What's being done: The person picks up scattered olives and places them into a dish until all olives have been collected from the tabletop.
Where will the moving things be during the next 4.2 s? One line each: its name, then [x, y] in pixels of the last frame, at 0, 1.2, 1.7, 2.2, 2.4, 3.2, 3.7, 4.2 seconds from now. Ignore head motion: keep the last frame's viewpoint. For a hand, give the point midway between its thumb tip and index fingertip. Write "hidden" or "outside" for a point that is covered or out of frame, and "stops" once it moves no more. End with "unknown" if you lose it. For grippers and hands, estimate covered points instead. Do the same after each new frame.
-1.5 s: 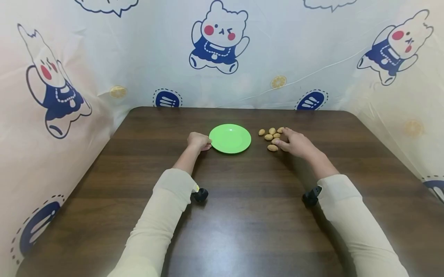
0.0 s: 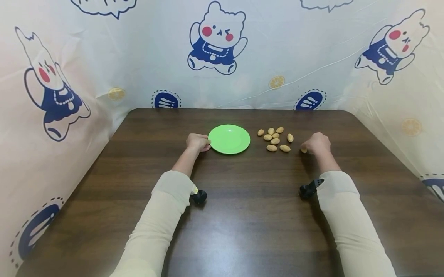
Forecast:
tan olive: [304, 149] [295, 138] [279, 133] [262, 128] [254, 130] [233, 134] [222, 137] [220, 141]
right hand: [302, 148] [290, 136] [274, 130] [257, 125] [249, 126] [226, 130] [215, 134] [211, 139]

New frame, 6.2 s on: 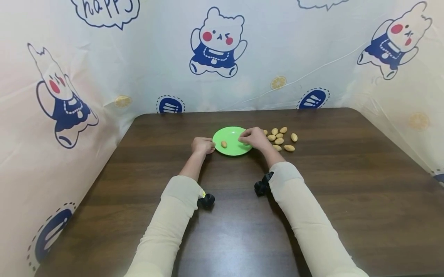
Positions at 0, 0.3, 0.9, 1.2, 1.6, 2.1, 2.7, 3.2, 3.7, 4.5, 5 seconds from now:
tan olive: [294, 137] [294, 137] [294, 137] [294, 137] [294, 137] [294, 137] [292, 138] [292, 137] [293, 137] [292, 135] [287, 130]
right hand: [233, 138] [242, 136] [260, 131] [270, 128] [283, 126] [290, 129] [289, 135] [288, 136] [288, 136] [287, 134] [283, 129]

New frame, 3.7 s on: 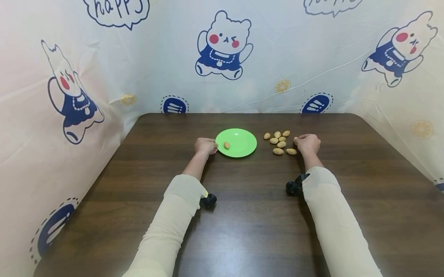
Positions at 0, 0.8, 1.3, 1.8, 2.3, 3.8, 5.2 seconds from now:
tan olive: [296, 141] [295, 139] [291, 133] [282, 131] [271, 130] [246, 134] [234, 143]
right hand: [291, 139] [290, 137] [287, 132] [277, 129] [265, 128] [239, 133] [226, 142]

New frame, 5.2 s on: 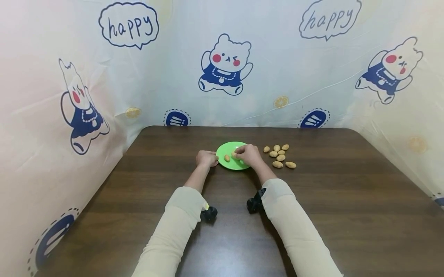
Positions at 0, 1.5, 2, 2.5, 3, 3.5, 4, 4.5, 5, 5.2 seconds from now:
right hand: [227, 153] [232, 151] [246, 145] [258, 141] [272, 140] [277, 144] [275, 151] stops

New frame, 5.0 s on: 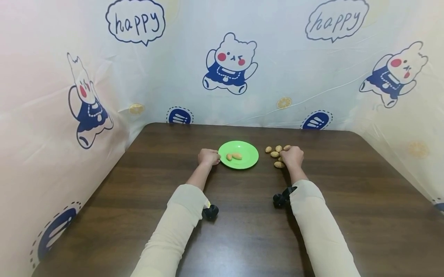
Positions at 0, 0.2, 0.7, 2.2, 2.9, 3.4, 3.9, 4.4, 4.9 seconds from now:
tan olive: [282, 153] [282, 153] [281, 150] [261, 143] [250, 148] [245, 150] [243, 153] stops
right hand: [277, 151] [278, 151] [277, 147] [255, 141] [243, 145] [238, 149] [236, 151] [236, 150] [241, 148]

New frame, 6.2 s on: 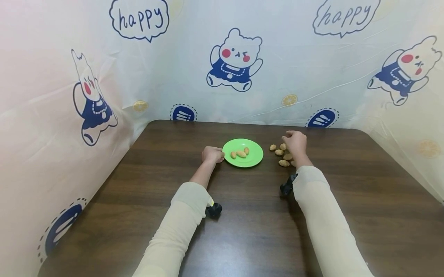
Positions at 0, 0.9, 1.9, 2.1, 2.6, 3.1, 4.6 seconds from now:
tan olive: [292, 146] [292, 146] [291, 146] [291, 146] [288, 139] [284, 136] [254, 140]
right hand: [278, 134] [290, 139] [286, 144] [286, 145] [285, 136] [279, 134] [247, 139]

